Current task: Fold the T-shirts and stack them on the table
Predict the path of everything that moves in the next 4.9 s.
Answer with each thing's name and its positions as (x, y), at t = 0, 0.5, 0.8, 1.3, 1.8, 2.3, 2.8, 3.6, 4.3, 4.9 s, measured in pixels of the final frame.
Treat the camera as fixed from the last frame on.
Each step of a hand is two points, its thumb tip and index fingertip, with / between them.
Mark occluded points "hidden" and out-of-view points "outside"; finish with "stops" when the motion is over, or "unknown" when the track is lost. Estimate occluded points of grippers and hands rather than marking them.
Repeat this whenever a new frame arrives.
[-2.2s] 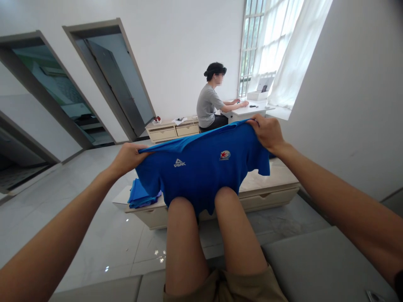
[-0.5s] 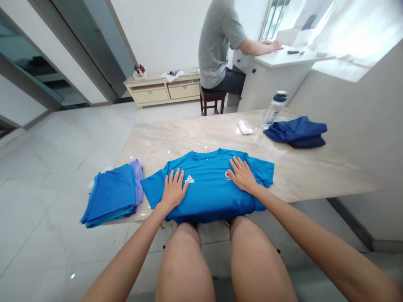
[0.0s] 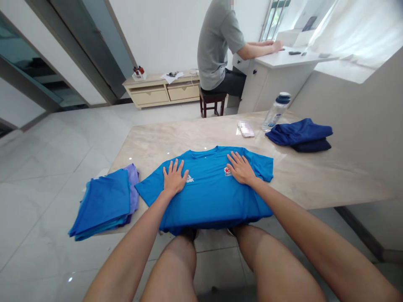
bright blue T-shirt with logos: (211, 190) (210, 189) (206, 184) (207, 186) (211, 190) (207, 201) (211, 199) (214, 197) (214, 197) (219, 197)
left hand: (188, 171)/(183, 161) (184, 152)/(180, 145) (179, 159)/(174, 151) (166, 239)/(160, 230) (168, 233)/(170, 234) (156, 259)/(157, 252) (153, 192)/(144, 191) (194, 183)/(190, 171) (187, 162)/(184, 154) (146, 195)/(148, 194)
right hand: (227, 165)/(227, 155) (221, 147)/(221, 139) (239, 155)/(238, 146) (273, 226)/(270, 223) (287, 225)/(280, 223) (291, 247)/(283, 244) (268, 171)/(275, 171) (236, 179)/(238, 168) (232, 164)/(233, 153) (258, 187)/(256, 175)

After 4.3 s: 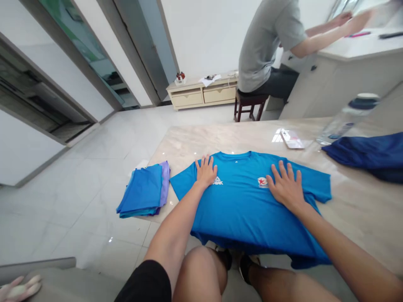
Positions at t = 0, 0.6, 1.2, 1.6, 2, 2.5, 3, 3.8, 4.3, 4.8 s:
bright blue T-shirt with logos: (242, 206) (247, 211) (241, 205) (244, 208) (245, 211) (245, 211) (247, 214) (247, 211) (247, 214) (252, 215)
left hand: (216, 166)/(213, 157) (174, 191)/(176, 191) (212, 189)/(211, 178) (212, 192)/(212, 181) (211, 193)/(213, 182) (189, 190)/(187, 182) (186, 183)/(185, 185) (193, 186)/(190, 184) (184, 176)/(187, 177) (222, 178)/(223, 173)
right hand: (268, 176)/(270, 164) (302, 212)/(300, 195) (320, 187)/(328, 189) (333, 189)/(333, 181) (309, 185)/(304, 184) (322, 208)/(321, 210) stops

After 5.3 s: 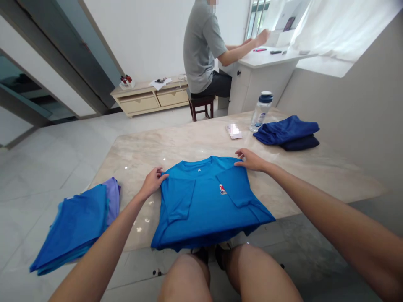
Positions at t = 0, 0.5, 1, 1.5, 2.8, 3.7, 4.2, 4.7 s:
bright blue T-shirt with logos: (208, 206) (211, 208) (204, 194) (198, 179) (194, 190) (194, 190) (195, 191) (207, 199)
left hand: (168, 174)/(164, 169) (177, 189)/(174, 183) (163, 162)/(161, 159) (152, 136)/(150, 135) (169, 196)/(169, 181) (223, 208)/(226, 209) (247, 195)/(243, 192) (248, 203)/(242, 200)
right hand: (236, 164)/(235, 155) (234, 178)/(232, 173) (223, 145)/(225, 141) (224, 123)/(224, 120) (227, 195)/(219, 180) (264, 172)/(254, 171) (262, 181)/(259, 185) (253, 174)/(259, 181)

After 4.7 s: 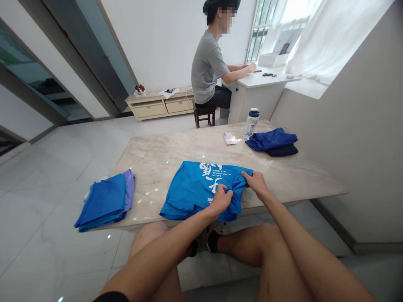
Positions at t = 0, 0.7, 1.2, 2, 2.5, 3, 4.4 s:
bright blue T-shirt with logos: (203, 190) (194, 193) (191, 196) (194, 186) (191, 189) (192, 192) (191, 200)
left hand: (233, 192)/(229, 191) (181, 194)/(183, 193) (172, 192)/(174, 198) (178, 199)/(173, 202) (170, 194)/(168, 196) (167, 198)/(167, 197) (182, 176)/(182, 177)
right hand: (240, 172)/(244, 178) (194, 167)/(194, 171) (182, 174)/(185, 178) (181, 194)/(180, 198) (196, 217)/(197, 211) unknown

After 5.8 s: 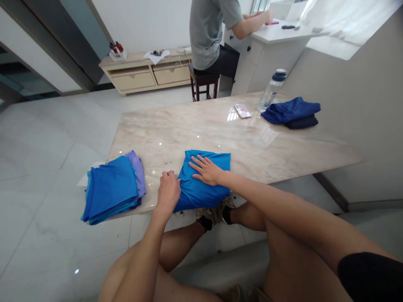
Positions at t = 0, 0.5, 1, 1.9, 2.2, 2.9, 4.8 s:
bright blue T-shirt with logos: (203, 182) (204, 179) (199, 183) (194, 173) (198, 176) (198, 176) (284, 152)
left hand: (180, 180)/(176, 176) (189, 178)/(186, 178) (186, 170)/(185, 166) (160, 175)/(146, 171) (170, 166)/(163, 165) (177, 185)/(172, 184) (188, 182)/(185, 173)
right hand: (192, 177)/(189, 165) (213, 154)/(212, 152) (205, 163)/(204, 183) (211, 151)/(216, 143) (216, 156)/(218, 152) (207, 168)/(213, 160) (304, 155)/(302, 155)

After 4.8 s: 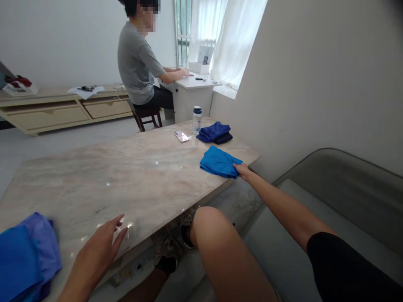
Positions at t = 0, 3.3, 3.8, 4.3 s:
blue gradient T-shirt: (16, 264) (16, 264) outside outside
left hand: (126, 226)/(124, 216) outside outside unknown

